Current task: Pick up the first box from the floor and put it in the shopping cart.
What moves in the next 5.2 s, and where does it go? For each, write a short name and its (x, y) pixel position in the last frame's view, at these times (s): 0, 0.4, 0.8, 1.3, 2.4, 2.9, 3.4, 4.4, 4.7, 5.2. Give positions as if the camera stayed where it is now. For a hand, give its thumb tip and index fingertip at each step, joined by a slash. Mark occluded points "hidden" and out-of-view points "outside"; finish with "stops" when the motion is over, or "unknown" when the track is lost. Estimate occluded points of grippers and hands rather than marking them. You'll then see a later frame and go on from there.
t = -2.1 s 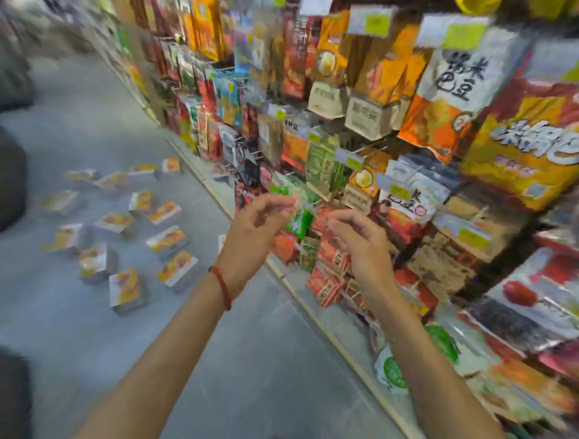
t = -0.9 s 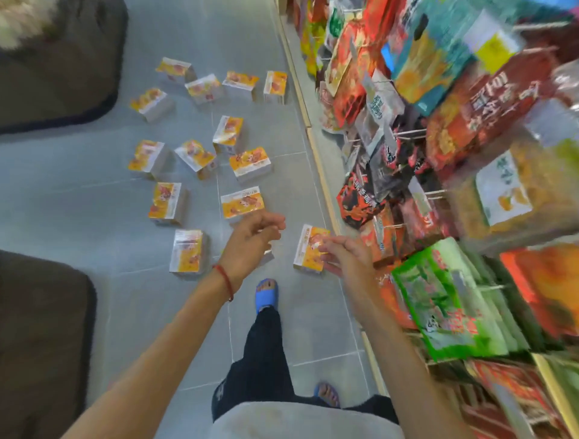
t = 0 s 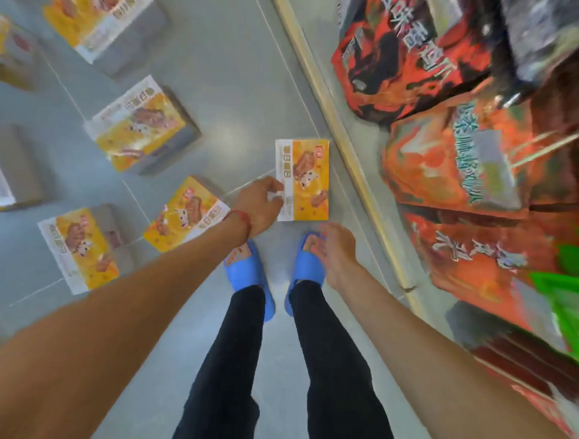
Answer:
yellow and white snack box: (303, 179) (303, 180) (298, 182) (273, 204) hidden outside outside outside outside outside
left hand: (278, 200)/(283, 192) (308, 146)/(295, 126) (304, 149)/(288, 141) (226, 169)/(203, 178) unknown
right hand: (314, 226)/(317, 232) (318, 187)/(308, 197) (313, 190)/(309, 195) (289, 212)/(318, 198) unknown

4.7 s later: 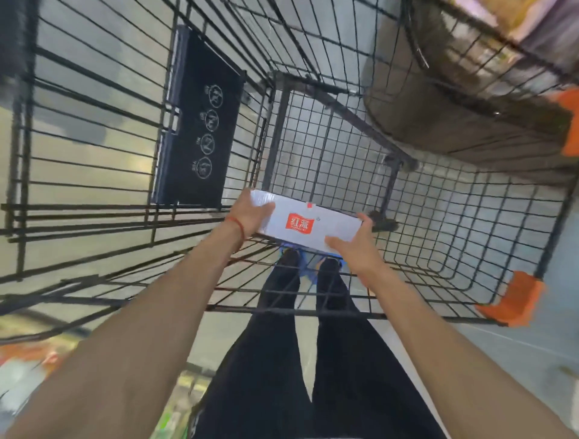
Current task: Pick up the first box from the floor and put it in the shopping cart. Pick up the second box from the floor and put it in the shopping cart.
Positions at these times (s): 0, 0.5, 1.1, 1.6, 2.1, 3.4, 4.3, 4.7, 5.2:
yellow and white snack box: (303, 224) (291, 227) (289, 215) stops
left hand: (272, 204)/(263, 199) (257, 212)/(246, 201) (284, 212)/(278, 194) (476, 337)/(479, 319) outside outside outside outside outside
right hand: (329, 240)/(357, 215) (322, 250)/(344, 212) (366, 244)/(365, 231) (543, 431)/(550, 413) outside outside outside outside outside

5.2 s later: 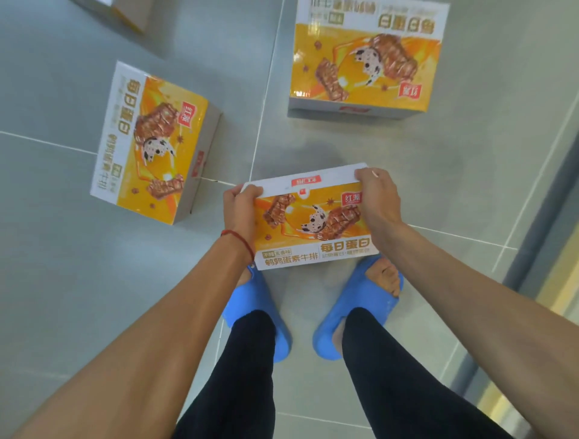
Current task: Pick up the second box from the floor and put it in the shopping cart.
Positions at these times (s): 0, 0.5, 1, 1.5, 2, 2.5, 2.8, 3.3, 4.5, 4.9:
yellow and white snack box: (312, 217) (286, 306) hidden hidden hidden hidden hidden hidden outside outside
left hand: (266, 192)/(257, 196) (85, 315)/(118, 203) unknown
right hand: (361, 172)/(358, 173) (516, 339)/(445, 230) unknown

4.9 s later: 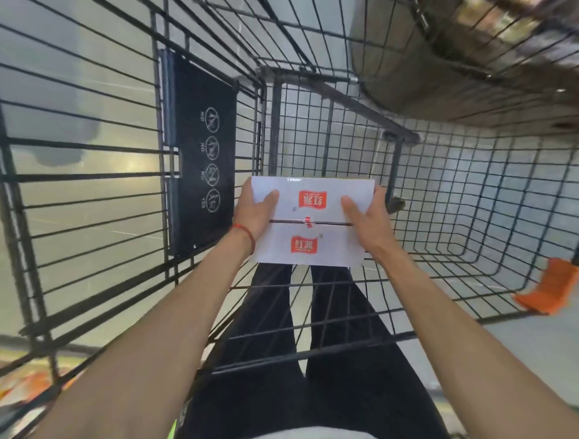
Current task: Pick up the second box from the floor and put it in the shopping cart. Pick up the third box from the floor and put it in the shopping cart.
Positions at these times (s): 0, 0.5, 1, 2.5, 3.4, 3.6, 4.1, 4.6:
left hand: (277, 192)/(263, 181) (272, 191)/(256, 179) (301, 212)/(285, 187) outside outside outside outside outside
right hand: (344, 197)/(364, 184) (343, 199)/(365, 187) (412, 238)/(410, 222) outside outside outside outside outside

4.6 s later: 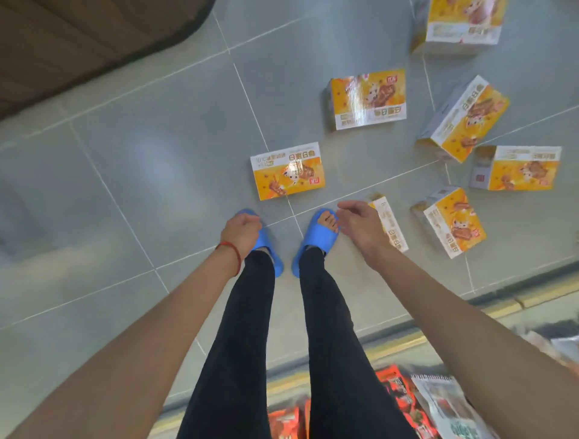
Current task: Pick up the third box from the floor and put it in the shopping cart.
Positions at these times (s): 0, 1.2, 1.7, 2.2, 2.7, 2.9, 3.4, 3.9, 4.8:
yellow and white snack box: (288, 171) (284, 171) (279, 173) (223, 233) outside outside outside outside hidden
left hand: (260, 225)/(260, 228) (260, 173)/(251, 182) (256, 166)/(251, 161) (191, 248)/(160, 233) outside outside outside outside unknown
right hand: (340, 215)/(336, 208) (310, 174)/(312, 175) (306, 165)/(315, 157) (250, 210)/(274, 177) outside outside outside unknown

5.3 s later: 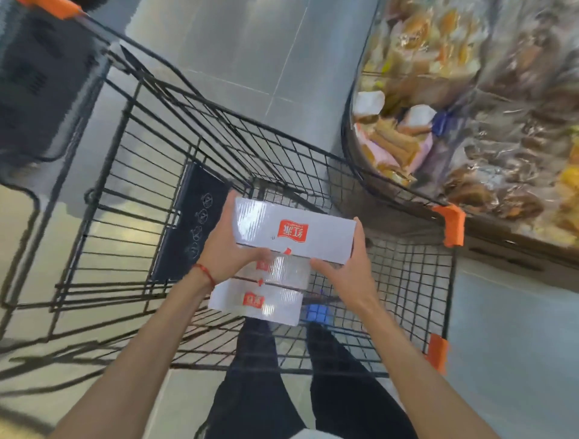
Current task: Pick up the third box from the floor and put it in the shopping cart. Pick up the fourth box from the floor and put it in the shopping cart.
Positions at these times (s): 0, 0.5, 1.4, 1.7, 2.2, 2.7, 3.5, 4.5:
yellow and white snack box: (293, 231) (277, 232) (273, 233) (273, 233) (273, 233) hidden hidden hidden
left hand: (273, 253)/(247, 195) (252, 250)/(236, 204) (259, 252)/(252, 226) (324, 290)/(336, 279) outside outside outside outside
right hand: (309, 259)/(343, 214) (286, 253)/(307, 227) (310, 270)/(319, 257) (389, 355)/(407, 340) outside outside outside outside

